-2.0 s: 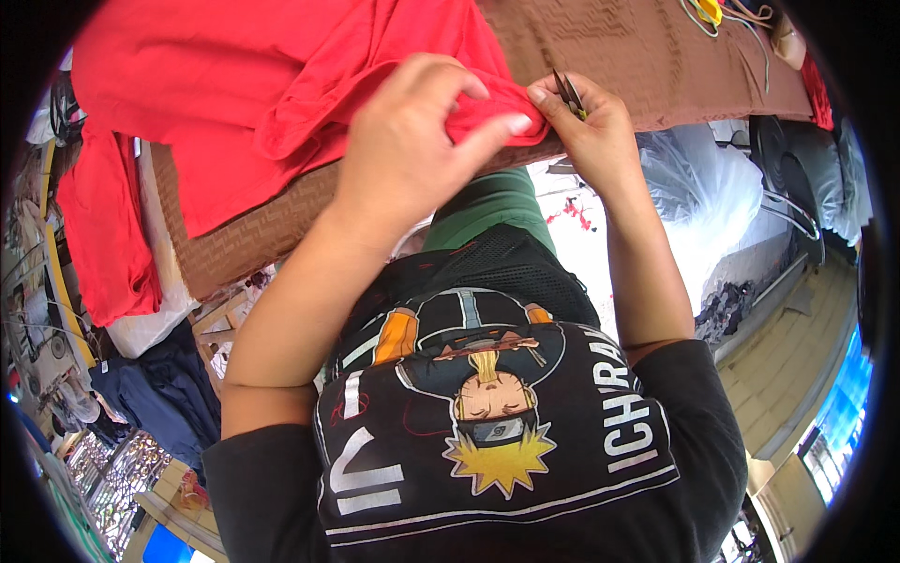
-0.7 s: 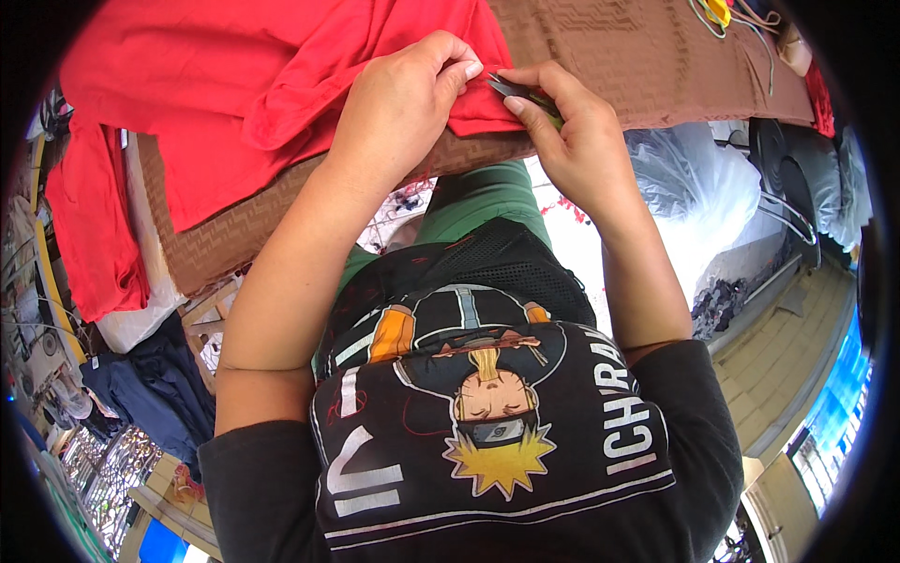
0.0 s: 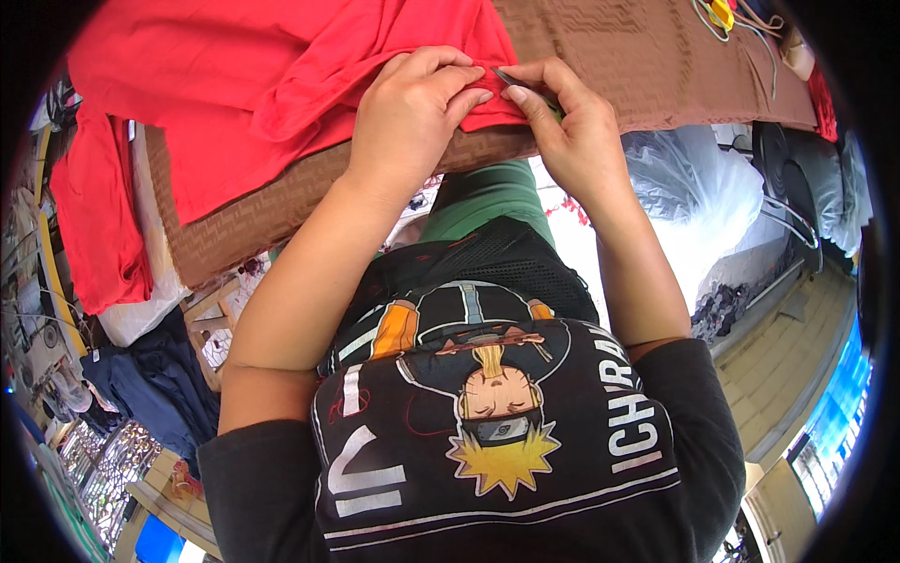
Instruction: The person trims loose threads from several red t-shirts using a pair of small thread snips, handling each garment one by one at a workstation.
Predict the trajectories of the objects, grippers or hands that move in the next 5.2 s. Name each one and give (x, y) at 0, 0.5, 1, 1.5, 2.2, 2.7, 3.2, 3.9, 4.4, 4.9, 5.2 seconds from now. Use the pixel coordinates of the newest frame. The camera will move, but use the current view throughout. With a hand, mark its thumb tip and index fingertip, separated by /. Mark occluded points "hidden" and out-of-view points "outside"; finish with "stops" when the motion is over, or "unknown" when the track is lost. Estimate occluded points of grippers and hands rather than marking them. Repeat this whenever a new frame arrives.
red t-shirt: (278, 63) (278, 63) (278, 63) (275, 63) (277, 58) (427, 50) (290, 54) stops
small black and yellow thread snips: (529, 90) (532, 88) (520, 90) (515, 86) (490, 86) (574, 56) (530, 88) (531, 88) (533, 88) (531, 88) (524, 88)
left hand: (478, 95)/(475, 70) (466, 61)/(461, 61) (446, 71)/(444, 57) (446, 69)/(440, 60) (436, 56)/(441, 57) (344, 61)/(359, 98) (473, 84)/(473, 69) (478, 81)/(471, 72) (468, 70)/(459, 60) (467, 82)/(470, 69) (475, 77)/(470, 66)
right hand: (514, 90)/(512, 74) (518, 91)/(515, 73) (514, 95)/(510, 78) (504, 90)/(498, 72) (491, 94)/(490, 79) (556, 59)/(554, 40) (522, 92)/(517, 72) stops

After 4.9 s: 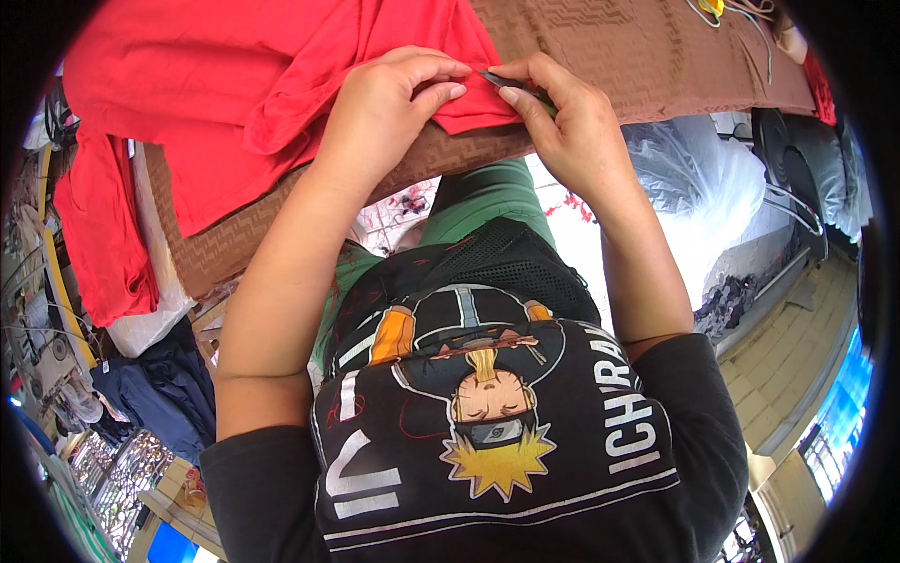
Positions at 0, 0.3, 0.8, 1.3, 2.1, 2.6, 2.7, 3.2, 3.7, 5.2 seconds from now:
red t-shirt: (274, 70) (272, 71) (270, 73) (199, 59) (249, 69) (285, 30) (285, 25) (330, 20) outside (248, 66)
small black and yellow thread snips: (516, 87) (509, 88) (497, 88) (553, 75) (551, 173) (496, 67) (486, 55) (751, 44) (717, 42) (252, 151)
left hand: (452, 85)/(456, 72) (460, 79)/(455, 69) (449, 65)/(442, 59) (344, 38)/(361, 67) (456, 78)/(449, 64) outside/(687, 557) outside/(678, 536) (301, 190)/(292, 190) (234, 223)/(220, 208) (234, 208)/(226, 201)

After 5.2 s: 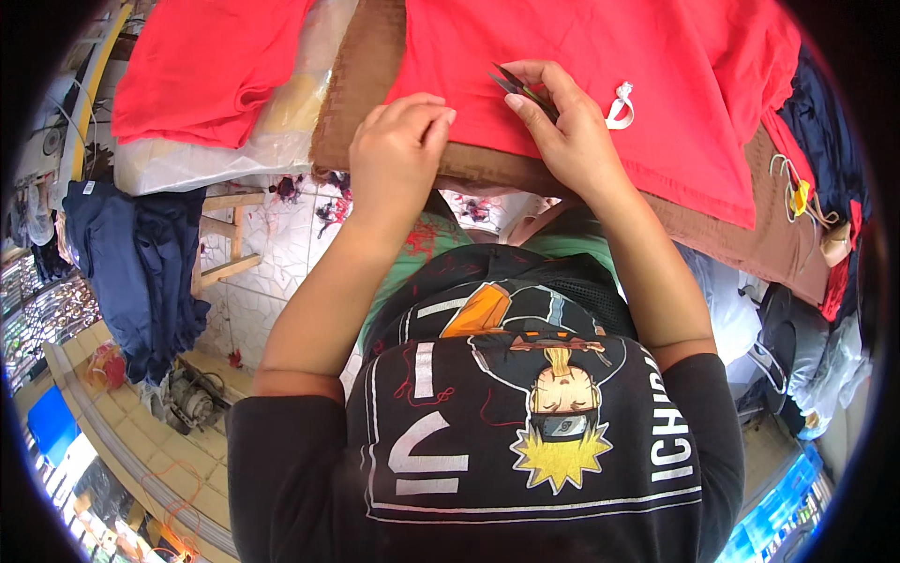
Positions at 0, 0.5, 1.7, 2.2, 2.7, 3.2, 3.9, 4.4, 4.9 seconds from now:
red t-shirt: (612, 49) (601, 44) (590, 43) (617, 42) (616, 55) (618, 69) (638, 75) stops
small black and yellow thread snips: (525, 91) (490, 88) (481, 89) (528, 57) (600, 150) (745, 129) (562, 101) (557, 111) (561, 115)
left hand: (448, 116)/(439, 103) (424, 117)/(422, 107) (431, 90)/(431, 86) (296, 169)/(301, 152) (416, 88)/(416, 73) (409, 72)/(433, 69) (501, 93)/(518, 82) (502, 89)/(503, 80) (503, 116)/(503, 99)
right hand: (511, 99)/(513, 73) (499, 99)/(488, 76) (489, 99)/(480, 80) (514, 75)/(515, 45) (588, 144)/(578, 112) (705, 103)/(703, 113) (544, 104)/(555, 85) (545, 117)/(544, 99) (552, 119)/(551, 103)

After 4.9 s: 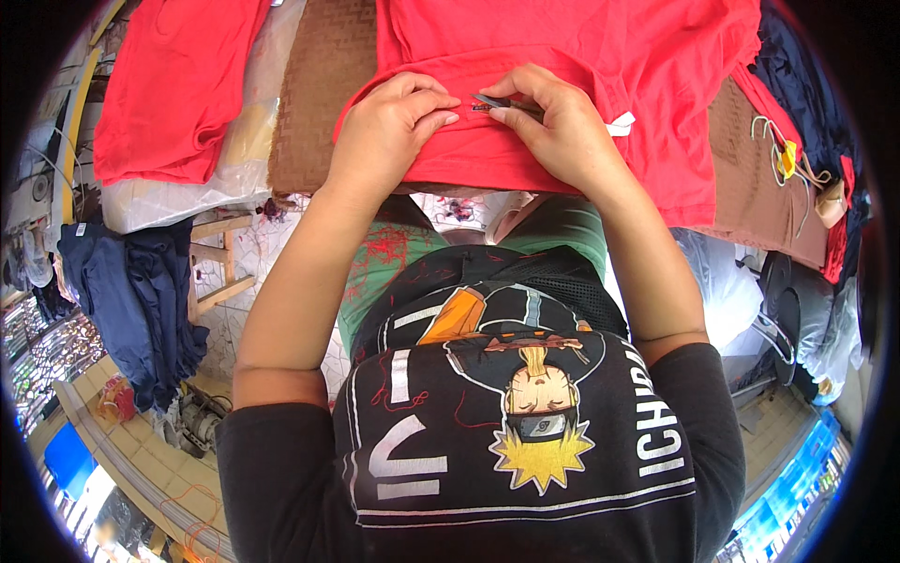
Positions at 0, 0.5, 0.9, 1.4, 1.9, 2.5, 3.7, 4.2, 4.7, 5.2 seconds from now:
red t-shirt: (584, 49) (584, 48) outside outside outside (309, 6) (455, 80) (507, 75) (507, 75) (407, 43)
small black and yellow thread snips: (508, 104) (505, 110) (566, 56) (629, 78) (754, 158) (608, 61) (712, 168) (693, 202) (672, 195) (619, 145)
left hand: (448, 116)/(446, 98) (450, 102)/(443, 102) (49, 173)/(91, 130) (227, 131)/(195, 105) (291, 85)/(278, 65) (389, 105)/(349, 48) outside outside outside (342, 299)/(333, 303)
right hand: (498, 110)/(496, 94) (495, 122)/(490, 102) (549, 67)/(546, 37) (606, 80)/(610, 47) (748, 133)/(747, 130) (573, 56)/(588, 42) (698, 144)/(701, 134) (676, 192)/(681, 177) (657, 189)/(661, 175) (597, 137)/(596, 122)

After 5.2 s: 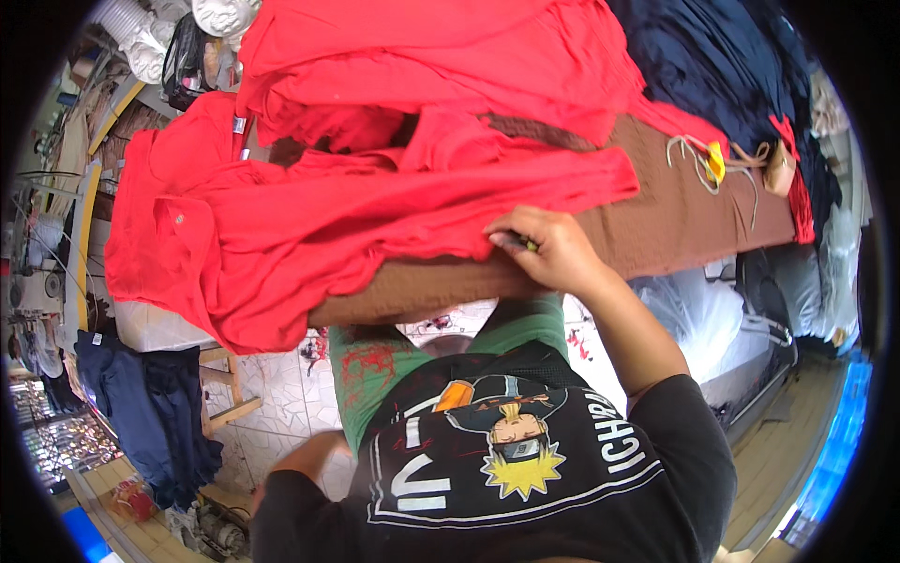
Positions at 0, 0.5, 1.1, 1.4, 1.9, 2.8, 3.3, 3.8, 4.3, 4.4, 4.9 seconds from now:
red t-shirt: (330, 225) (298, 194) (338, 198) (358, 224) (340, 245) (381, 233) (399, 252) (396, 252) (394, 250) (390, 251) (377, 261)
small black and yellow thread snips: (522, 242) (477, 204) (491, 196) (584, 196) (551, 193) (531, 212) (554, 278) (546, 234) (559, 219) (559, 206) (518, 248)
left hand: (343, 414)/(335, 417) (397, 400)/(393, 401) (391, 408)/(393, 402) (413, 364)/(411, 351) (497, 216)/(488, 200) (499, 243)/(490, 233) (471, 298)/(470, 272) (512, 267)/(503, 227) (492, 256)/(486, 218) (485, 261)/(483, 215) (485, 263)/(472, 208)
right hand: (501, 242)/(498, 230) (474, 214)/(462, 203) (482, 200)/(473, 191) (554, 192)/(556, 181) (544, 198)/(547, 183) (519, 213)/(525, 202) (538, 286)/(527, 266) (516, 238)/(515, 241) (527, 219)/(530, 214) (526, 207)/(530, 201) (489, 254)/(493, 222)

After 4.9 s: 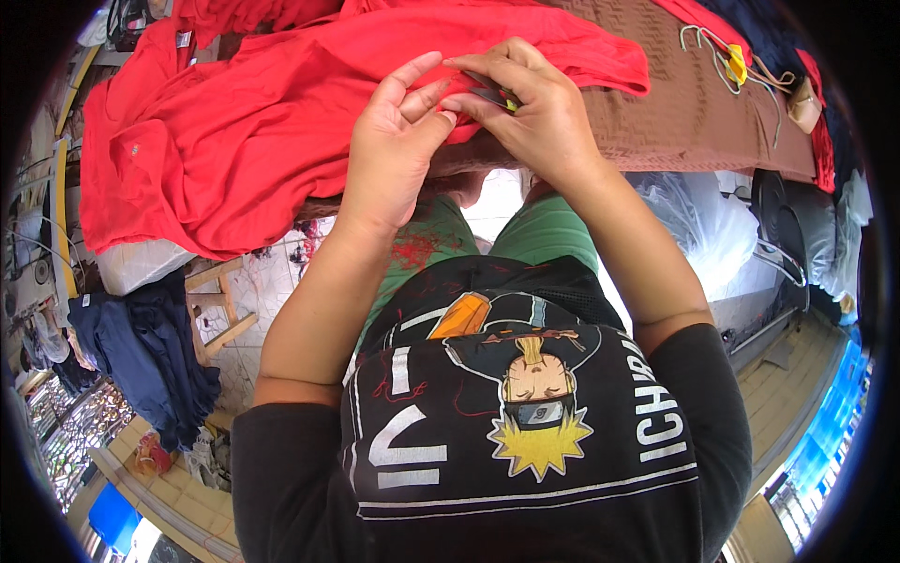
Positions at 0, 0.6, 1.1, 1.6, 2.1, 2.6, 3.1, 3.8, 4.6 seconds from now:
small black and yellow thread snips: (494, 96) (505, 80) (513, 124) (501, 181) (550, 94) (560, 95) (572, 105) (563, 124) (548, 111)
left hand: (452, 114)/(435, 56) (467, 90)/(461, 70) (434, 68)/(444, 73) (413, 63)/(434, 77) (474, 60)/(464, 48) (502, 103)/(499, 79) (500, 95)/(497, 94) (504, 99)/(501, 96) (470, 128)/(471, 141)
right hand: (456, 103)/(459, 67) (472, 79)/(477, 62) (477, 128)/(489, 100) (480, 172)/(484, 145) (501, 103)/(494, 88) (512, 101)/(505, 98) (548, 120)/(548, 91) (543, 134)/(543, 118) (509, 120)/(514, 100)

